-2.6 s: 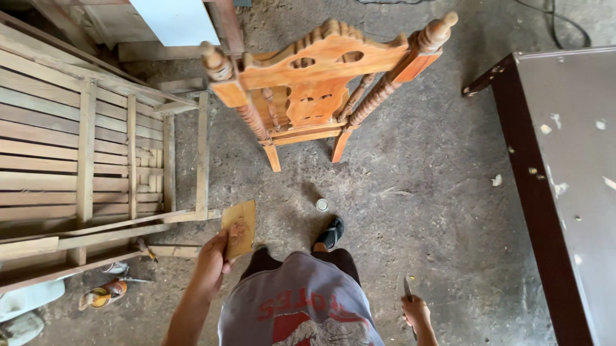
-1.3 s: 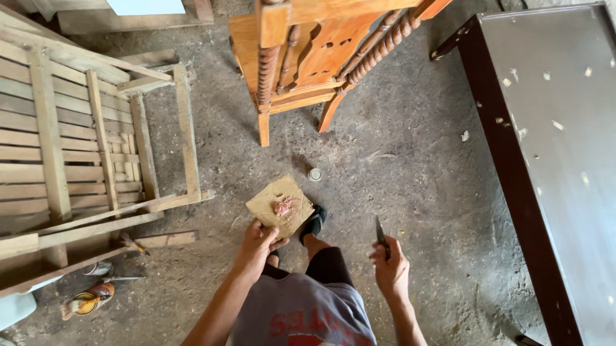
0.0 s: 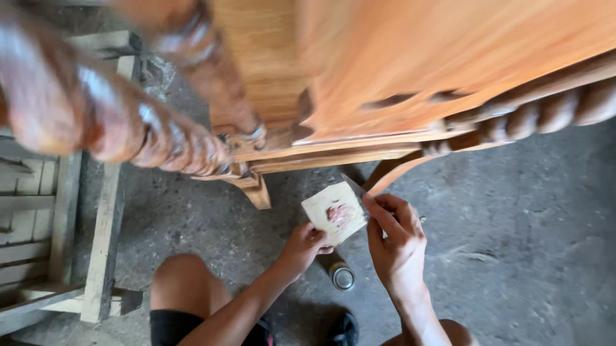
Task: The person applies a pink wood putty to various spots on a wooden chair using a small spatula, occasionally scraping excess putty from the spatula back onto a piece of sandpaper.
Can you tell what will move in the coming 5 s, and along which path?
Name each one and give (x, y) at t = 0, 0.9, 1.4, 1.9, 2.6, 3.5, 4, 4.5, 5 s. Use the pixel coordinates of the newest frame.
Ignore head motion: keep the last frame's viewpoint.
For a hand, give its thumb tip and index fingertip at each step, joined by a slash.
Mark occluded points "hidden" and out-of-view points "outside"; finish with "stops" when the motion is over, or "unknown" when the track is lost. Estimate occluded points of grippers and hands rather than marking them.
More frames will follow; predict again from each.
sandpaper square with pink putty: (335, 212) (328, 201) stops
small black-handled spatula: (360, 193) (343, 228) (341, 243) (350, 231) (399, 205) (405, 164) (402, 166) (398, 166) (395, 160)
left hand: (324, 232)/(328, 227) (318, 222)/(326, 221) (317, 221)/(326, 220) (316, 223)/(324, 220) (315, 224)/(322, 220) (312, 221)/(318, 216) stops
right hand: (372, 216)/(364, 198) (352, 243)/(349, 232) (348, 250)/(349, 237) (358, 244)/(358, 231) (393, 213)/(399, 203) (400, 182)/(407, 167) (396, 184)/(403, 169) (394, 183)/(399, 168) (390, 181)/(396, 166)

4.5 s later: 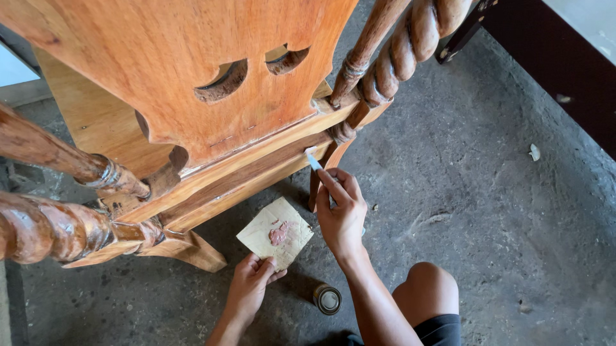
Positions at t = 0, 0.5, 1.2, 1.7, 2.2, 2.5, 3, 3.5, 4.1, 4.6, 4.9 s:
sandpaper square with pink putty: (275, 233) (276, 233) (275, 230) (277, 232) (278, 229) (278, 228) (278, 230) (279, 230) (283, 238) (264, 253) (179, 294)
small black-handled spatula: (318, 168) (312, 165) (306, 168) (325, 159) (309, 171) (315, 171) (324, 159) (326, 156) (323, 173) (338, 215) (312, 205)
left hand: (272, 259)/(279, 253) (272, 258)/(278, 252) (274, 256)/(281, 249) (273, 255)/(280, 248) (274, 254)/(282, 248) (274, 252)/(282, 247) (274, 253)/(282, 247) (276, 254)/(283, 250) (278, 258)/(284, 255) (254, 276)/(258, 266) (181, 323)/(183, 302)
right hand: (323, 186)/(320, 170) (318, 186)/(315, 169) (313, 193)/(305, 175) (334, 179)/(324, 163) (321, 190)/(312, 173) (328, 184)/(321, 166) (333, 167)/(331, 155) (329, 165)/(323, 154) (324, 184)/(323, 174) (339, 223)/(341, 214) (315, 215)/(313, 206)

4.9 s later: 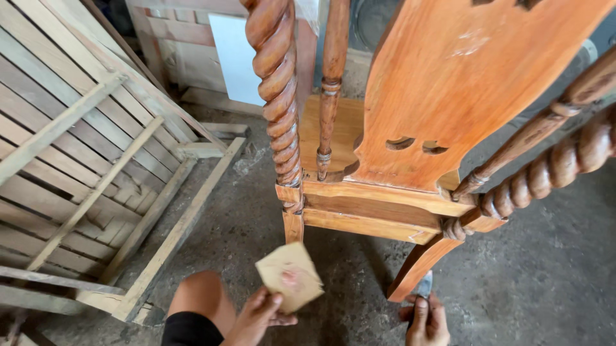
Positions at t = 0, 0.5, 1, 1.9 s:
sandpaper square with pink putty: (290, 277) (204, 162) (248, 68) (292, 94)
small black-handled spatula: (424, 292) (499, 263) hidden hidden
carved orange wooden chair: (406, 156) (406, 156) (406, 156) (454, 142)
left hand: (280, 297)/(287, 285) (211, 189)/(218, 183) (256, 92)/(263, 92) (301, 123)/(304, 128)
right hand: (422, 301)/(423, 294) (470, 245)/(479, 240) (502, 170)/(561, 153) (529, 151)/(597, 127)

